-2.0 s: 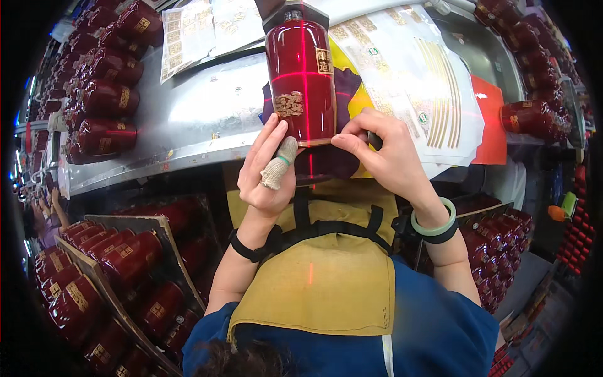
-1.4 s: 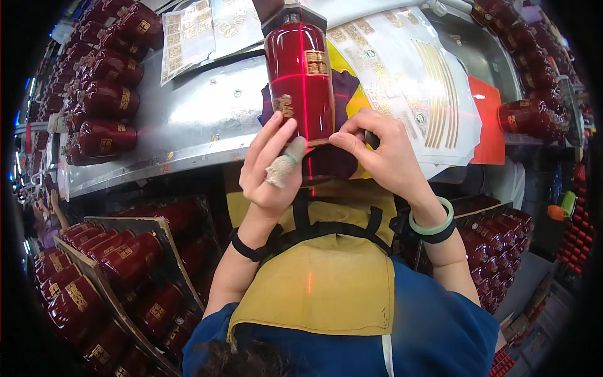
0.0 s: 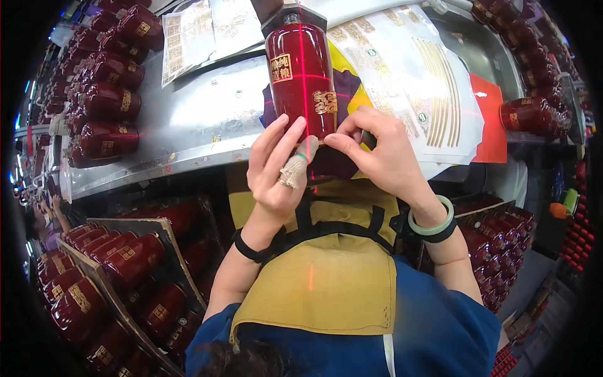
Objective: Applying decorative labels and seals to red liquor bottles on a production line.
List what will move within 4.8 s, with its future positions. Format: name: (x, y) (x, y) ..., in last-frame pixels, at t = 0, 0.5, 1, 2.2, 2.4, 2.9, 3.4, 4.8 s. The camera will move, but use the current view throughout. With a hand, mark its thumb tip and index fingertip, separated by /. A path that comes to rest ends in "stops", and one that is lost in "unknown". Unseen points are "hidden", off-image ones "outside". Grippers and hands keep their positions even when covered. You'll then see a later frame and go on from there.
red liquor bottle: (301, 81) (301, 81) (301, 82) (297, 81) (297, 82) (297, 83) (300, 83) (511, 94)
dark flat scraper: (368, 139) (357, 135) (359, 141) (337, 158) (333, 159) (338, 160) (366, 136) hidden
thin gold decal strip: (320, 142) (312, 144) (310, 144) (312, 143) (311, 144) (306, 144) (309, 143) hidden
left hand: (305, 141)/(298, 126) (295, 143)/(287, 126) (319, 146)/(295, 123) (299, 136)/(305, 109) (291, 144)/(289, 112) (288, 146)/(272, 115) (267, 91)/(251, 72) (345, 111)/(338, 74)
right hand: (334, 139)/(345, 135) (321, 133)/(336, 136) (363, 124)/(360, 112) (340, 137)/(343, 134) (337, 139)/(339, 136) (341, 137)/(346, 134) (368, 115)/(366, 111) (526, 79)/(528, 84)

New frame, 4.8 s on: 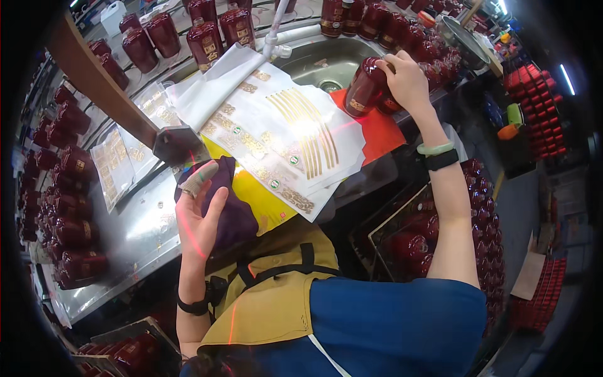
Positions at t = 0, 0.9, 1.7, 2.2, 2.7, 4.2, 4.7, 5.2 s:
red liquor bottle: hidden hidden hidden hidden (159, 209) (193, 182) stops
thin gold decal strip: hidden hidden hidden hidden hidden hidden (311, 51) (272, 130)
right hand: (376, 62)/(383, 63) (387, 48)/(400, 51) unknown

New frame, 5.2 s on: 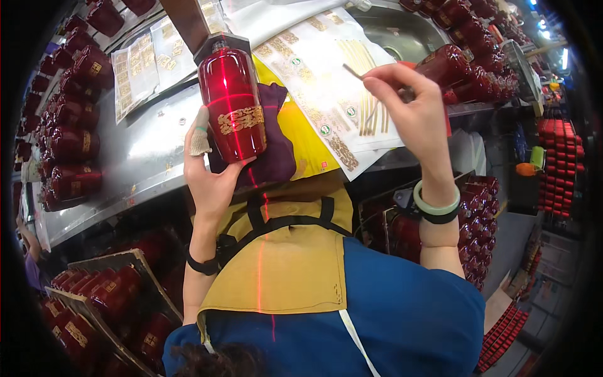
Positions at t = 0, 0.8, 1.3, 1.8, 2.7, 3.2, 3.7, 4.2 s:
dark flat scraper: (406, 94) (292, 150) (299, 147) (297, 149) (293, 148) (307, 142) stops
thin gold decal strip: (353, 73) (251, 155) (252, 155) (250, 155) (252, 154) (259, 152) stops
left hand: (248, 153)/(206, 109) (247, 161)/(210, 118) (240, 155)/(209, 117) (236, 155)/(209, 120) (239, 157)/(235, 152) (239, 156)/(236, 149) (232, 158)/(224, 148) (235, 154)/(227, 146)
right hand: (370, 83)/(370, 79) (261, 152)/(267, 151) (263, 150)/(273, 149) (262, 150)/(273, 149) (260, 150)/(273, 148) (276, 147)/(285, 146) stops

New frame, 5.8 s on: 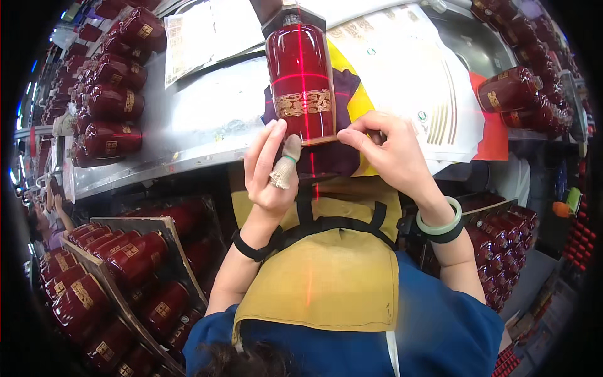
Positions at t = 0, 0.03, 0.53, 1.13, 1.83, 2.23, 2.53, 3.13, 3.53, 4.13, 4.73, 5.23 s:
dark flat scraper: (376, 137) (376, 137) (374, 137) (373, 147) (371, 138) (371, 137) (376, 134) (363, 134) (361, 132) (341, 154) stops
thin gold decal strip: (320, 140) (321, 140) (315, 141) (313, 145) (313, 142) (321, 140) (317, 141) (313, 142) (313, 142) (306, 141) stops
left hand: (294, 142)/(285, 128) (297, 141)/(286, 127) (291, 141)/(282, 127) (294, 144)/(278, 126) (296, 141)/(287, 126) (306, 140)/(301, 129) (294, 139)/(288, 125) (298, 142)/(290, 132) (326, 148)/(289, 123) (295, 144)/(289, 111) (294, 136)/(295, 111) (286, 141)/(277, 114)
right hand: (344, 134)/(351, 135) (344, 134)/(351, 135) (341, 135)/(349, 136) (337, 149)/(344, 146) (337, 137)/(346, 136) (336, 137)/(345, 136) (340, 133)/(348, 132) (325, 131)/(333, 137) (362, 121)/(356, 111) (337, 134)/(339, 127) (339, 133)/(341, 127) (345, 131)/(346, 126)

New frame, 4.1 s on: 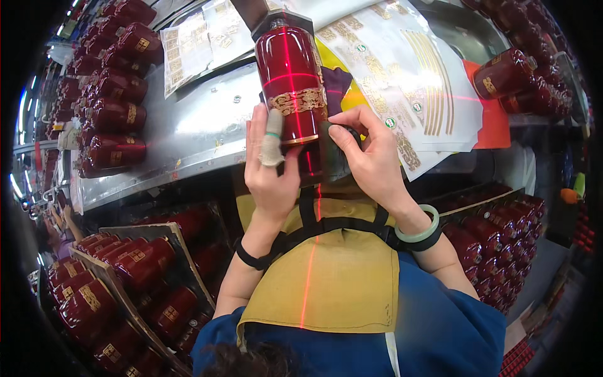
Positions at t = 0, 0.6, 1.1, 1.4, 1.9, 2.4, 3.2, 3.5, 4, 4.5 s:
red liquor bottle: (291, 84) (290, 83) (290, 84) (292, 84) (293, 81) (290, 81) (321, 129) (465, 154) (521, 117) (515, 114)
dark flat scraper: (336, 151) (335, 150) (333, 154) (350, 142) (370, 126) (331, 147) (412, 140) hidden hidden hidden
thin gold decal strip: (301, 140) (303, 139) (300, 140) (304, 138) (302, 136) (297, 136) (313, 201) hidden hidden hidden
left hand: (292, 144)/(282, 112) (290, 137)/(288, 111) (283, 142)/(271, 116) (281, 140)/(261, 107) (294, 57)/(287, 65) (270, 58)/(286, 56) (313, 113)/(328, 88) (451, 196)/(464, 111) (400, 133)/(391, 70) (211, 102)/(194, 85)
right hand: (331, 131)/(333, 125) (333, 130)/(334, 124) (338, 128)/(340, 123) (350, 121)/(353, 117) (364, 108)/(363, 102) (330, 123)/(334, 119) (406, 91)/(397, 83) (486, 139)/(490, 135) (542, 109)/(541, 111) (541, 99)/(550, 109)

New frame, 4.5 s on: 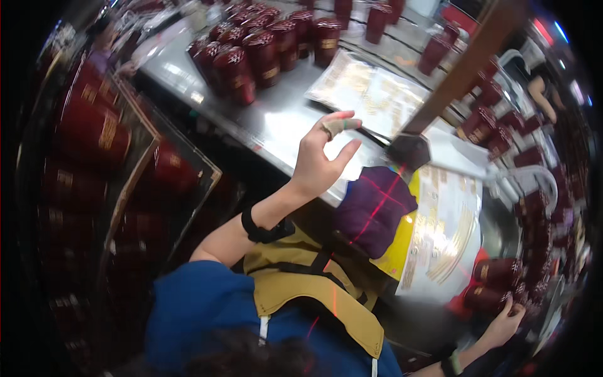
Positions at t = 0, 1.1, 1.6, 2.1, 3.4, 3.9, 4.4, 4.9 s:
red liquor bottle: (487, 299) (470, 301) stops
dark flat scraper: hidden hidden hidden hidden (450, 268) (445, 266) (440, 264) (342, 228)
white gold-striped decal sheet: hidden (282, 147) (284, 157) (272, 153) (268, 156) (267, 155) (270, 163) (275, 166)
left hand: (355, 147)/(356, 126) (286, 157)/(287, 151) (279, 162)/(275, 160) (294, 158)/(292, 158) (288, 167)/(291, 162) (288, 163)/(291, 158) (286, 153)/(285, 143) (272, 160)/(275, 152)
right hand: (513, 297)/(515, 308) (487, 259)/(492, 262) (461, 245)/(464, 249) (460, 248)/(462, 251) (442, 249)/(446, 252) (438, 247)/(441, 252) (432, 246)/(436, 249) (333, 224)/(335, 218)

